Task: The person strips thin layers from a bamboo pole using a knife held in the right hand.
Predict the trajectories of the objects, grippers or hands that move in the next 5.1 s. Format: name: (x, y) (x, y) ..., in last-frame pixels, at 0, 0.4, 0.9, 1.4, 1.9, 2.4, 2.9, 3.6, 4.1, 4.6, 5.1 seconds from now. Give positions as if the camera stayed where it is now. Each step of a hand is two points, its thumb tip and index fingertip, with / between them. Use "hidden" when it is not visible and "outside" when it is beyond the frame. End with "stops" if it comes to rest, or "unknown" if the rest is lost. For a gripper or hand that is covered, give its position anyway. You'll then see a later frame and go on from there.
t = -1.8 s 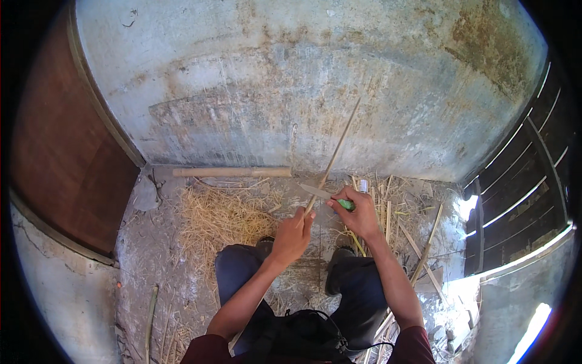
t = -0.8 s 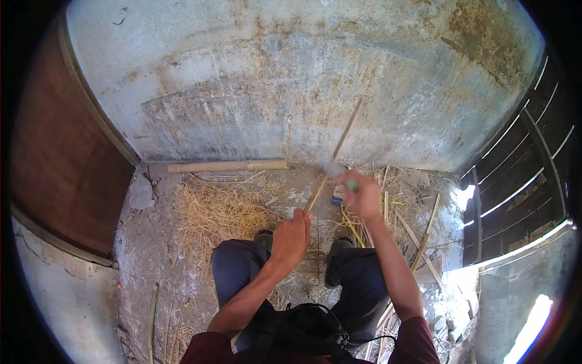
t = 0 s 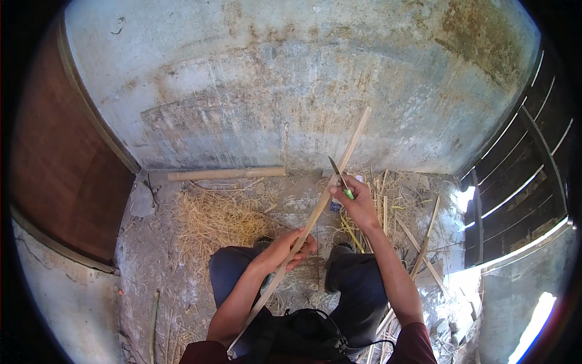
long thin bamboo strip: (307, 228) (310, 224) (299, 213) (298, 210) (305, 211) (295, 213) (303, 218) (304, 234) (283, 224) (289, 219) (289, 221)
green-handled knife: (342, 179) (340, 187) (320, 200) (307, 202) (314, 202) (316, 200) (321, 207) (327, 191) (314, 203) (291, 225) (288, 228)
left hand: (302, 226)/(310, 249) (312, 219)/(315, 228) (297, 208)/(306, 224) (292, 208)/(309, 225) (299, 209)/(308, 229) (299, 210)/(299, 226) (308, 217)/(316, 231) (307, 244)/(304, 249) (289, 233)/(284, 250) (289, 232)/(296, 241) (286, 233)/(289, 246)
right hand: (331, 189)/(334, 179) (329, 191)/(331, 181) (322, 201)/(329, 195) (310, 207)/(318, 202) (314, 208)/(323, 203) (317, 204)/(326, 199) (311, 210)/(321, 190) (314, 202)/(330, 184) (312, 211)/(324, 192) (295, 230)/(303, 226) (293, 233)/(300, 229)

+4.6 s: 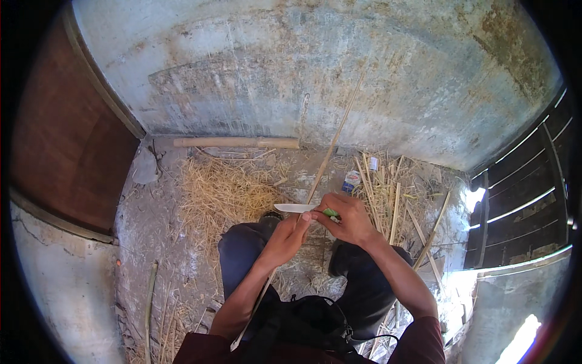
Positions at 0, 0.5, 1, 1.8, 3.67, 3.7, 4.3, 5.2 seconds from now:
long thin bamboo strip: (308, 200) (307, 203) (305, 213) (311, 216) (308, 212) (308, 213) (305, 216) (301, 214)
green-handled knife: (311, 208) (307, 211) (332, 189) (356, 163) (330, 184) (330, 185) (326, 193) (367, 157)
left hand: (307, 215)/(312, 225) (304, 216)/(305, 230) (306, 221)/(303, 227) (307, 226)/(303, 236) (300, 219)/(304, 235) (301, 218)/(303, 235) (305, 227)/(299, 231) (293, 229)/(301, 238)
right hand: (315, 215)/(324, 211) (312, 217)/(320, 214) (325, 194)/(335, 196) (356, 168)/(365, 171) (337, 194)/(340, 183) (335, 195)/(339, 185) (327, 197)/(333, 195) (367, 166)/(375, 161)

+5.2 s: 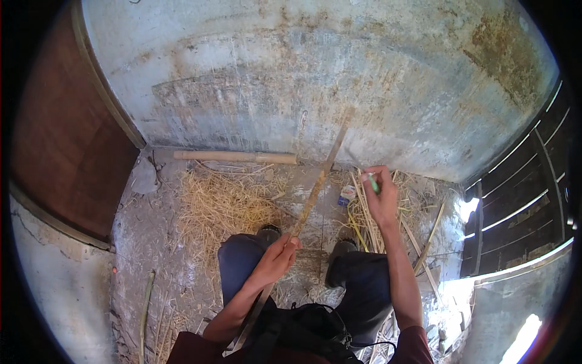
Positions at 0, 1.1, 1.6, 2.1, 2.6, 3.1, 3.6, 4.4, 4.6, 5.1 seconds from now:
long thin bamboo strip: (300, 224) (318, 224) (313, 216) (311, 214) (308, 215) (305, 235) (300, 250) (294, 248) (298, 223) (311, 212)
green-handled knife: (363, 170) (354, 175) (331, 200) (322, 209) (318, 210) (345, 181) (358, 168) (371, 169) (372, 178) (354, 188)
left hand: (293, 238)/(300, 247) (314, 215)/(323, 229) (312, 218)/(313, 227) (308, 220)/(309, 225) (306, 225)/(301, 227) (301, 247)/(298, 249) (297, 261)/(294, 261) (290, 261)/(286, 262) (296, 234)/(290, 236) (313, 218)/(307, 217)
right hand: (362, 178)/(370, 173) (345, 187)/(356, 170) (332, 204)/(338, 198) (322, 216)/(332, 213) (318, 214)/(332, 216) (344, 185)/(354, 189) (357, 173)/(366, 181) (370, 175)/(377, 181) (371, 178)/(376, 177) (354, 197)/(361, 186)

